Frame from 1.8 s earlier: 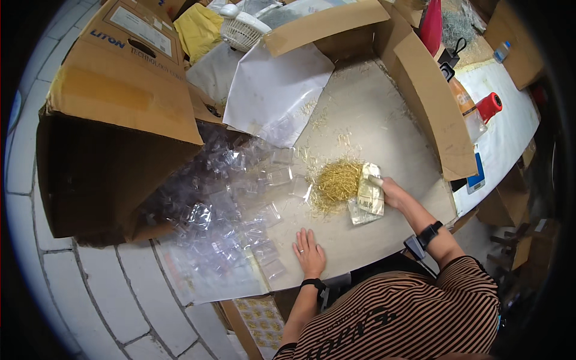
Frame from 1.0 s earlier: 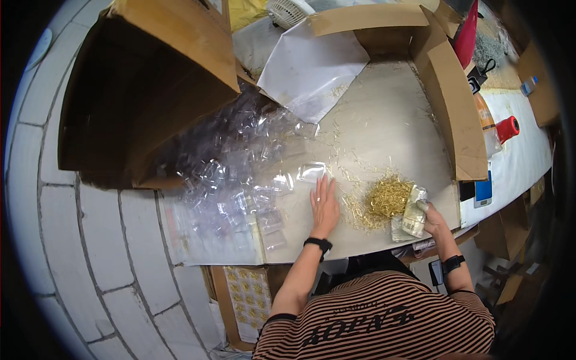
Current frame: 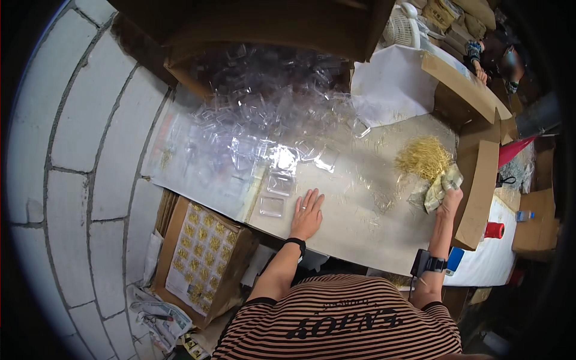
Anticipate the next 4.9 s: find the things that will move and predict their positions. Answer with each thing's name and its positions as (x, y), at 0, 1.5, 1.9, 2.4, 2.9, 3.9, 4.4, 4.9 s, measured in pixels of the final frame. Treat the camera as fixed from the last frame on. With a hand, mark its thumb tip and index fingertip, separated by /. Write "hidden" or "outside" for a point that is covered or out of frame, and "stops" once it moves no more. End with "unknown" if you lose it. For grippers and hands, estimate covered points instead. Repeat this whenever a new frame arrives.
folded newspaper with clump of gold paper clips: (434, 176) (422, 187) (412, 195) (427, 214) (437, 201) (440, 177) (451, 170) (450, 167)
right hand: (443, 177)/(446, 171) (420, 196)/(416, 195) (416, 197)/(411, 196) (432, 217)/(429, 213) (446, 202)/(449, 196) (444, 182)/(443, 177) (450, 177)/(449, 176) (444, 173)/(444, 173)

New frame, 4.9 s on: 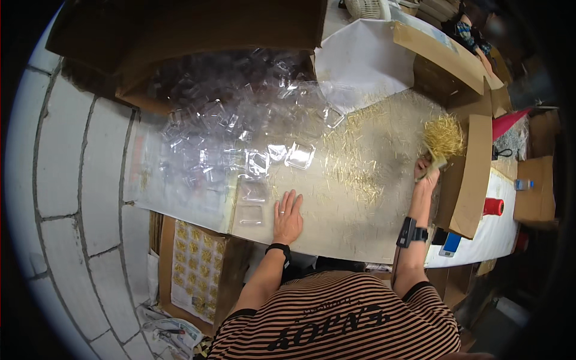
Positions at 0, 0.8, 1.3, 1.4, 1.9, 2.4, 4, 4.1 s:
folded newspaper with clump of gold paper clips: (439, 147) (437, 150) (434, 151) (428, 150) (425, 154) (345, 151) (326, 174) (327, 176)
right hand: (433, 154)/(433, 154) (434, 155)/(432, 152) (427, 155)/(426, 152) (429, 155)/(425, 153) (428, 161)/(425, 158) (351, 158)/(345, 154) (334, 169)/(331, 166) (335, 171)/(332, 167)

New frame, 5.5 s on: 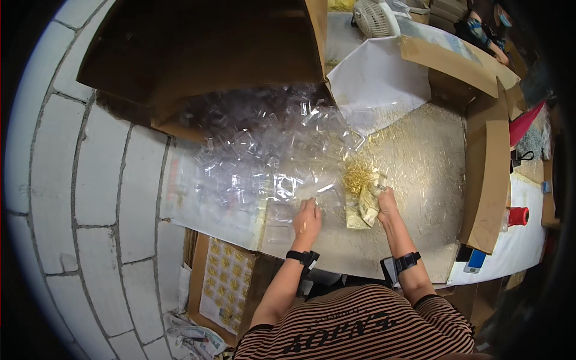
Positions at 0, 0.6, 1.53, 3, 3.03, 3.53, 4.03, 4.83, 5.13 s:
folded newspaper with clump of gold paper clips: (363, 195) (355, 190) (368, 193) (365, 186) (367, 184) (449, 131) (448, 168) (438, 160) (438, 160)
small clear plastic box: (322, 199) (317, 214) (351, 247) (339, 246) (339, 244) (330, 252) (335, 253) (316, 282) (287, 279)
left hand: (318, 209)/(315, 202) (315, 220)/(312, 220) (347, 243)/(351, 238) (332, 242)/(337, 238) (333, 242)/(338, 238) (327, 244)/(330, 242) (326, 244)/(329, 242) (309, 274)/(316, 271) (281, 275)/(285, 266)
right hand: (370, 188)/(369, 181) (364, 184)/(362, 179) (377, 187)/(376, 183) (374, 177)/(373, 170) (377, 175)/(376, 168) (456, 132)/(453, 125) (453, 171)/(452, 169) (446, 183)/(445, 184) (453, 228)/(459, 219)

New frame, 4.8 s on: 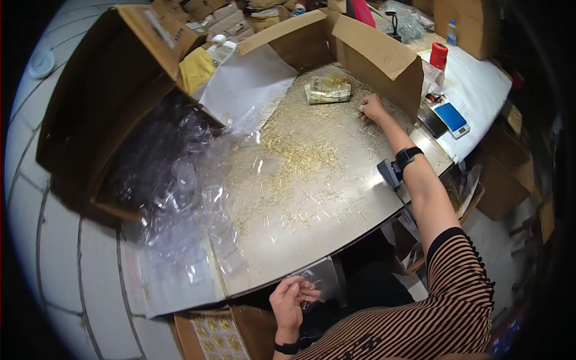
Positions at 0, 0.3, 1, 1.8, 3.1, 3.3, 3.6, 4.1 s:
small clear plastic box: (306, 286) (276, 309) (340, 294) (344, 296) (339, 298) (333, 299) (342, 297) (339, 301)
left hand: (294, 284)/(301, 278) (268, 310)/(267, 298) (324, 282)/(337, 279) (326, 286)/(341, 283) (327, 292)/(335, 288) (321, 293)/(329, 288) (326, 287)/(337, 283) (323, 292)/(339, 291)
right hand: (357, 105)/(358, 108) (396, 118)/(393, 109) (292, 217)/(291, 194) (310, 264)/(303, 244) (263, 222)/(261, 199) (290, 231)/(282, 213) (284, 248)/(275, 233) (358, 297)/(346, 290)

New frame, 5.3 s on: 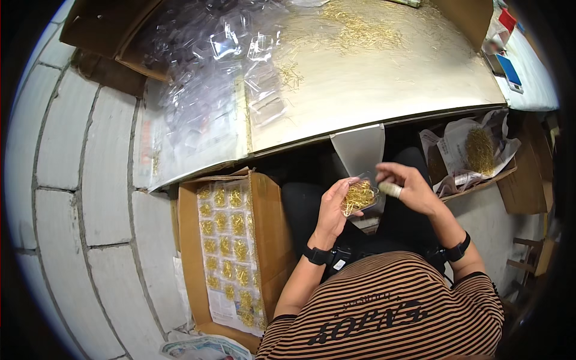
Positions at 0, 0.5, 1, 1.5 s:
right hand: (382, 187)/(378, 167) (371, 183)/(376, 187) (379, 179)/(386, 185) (377, 168)/(382, 169)

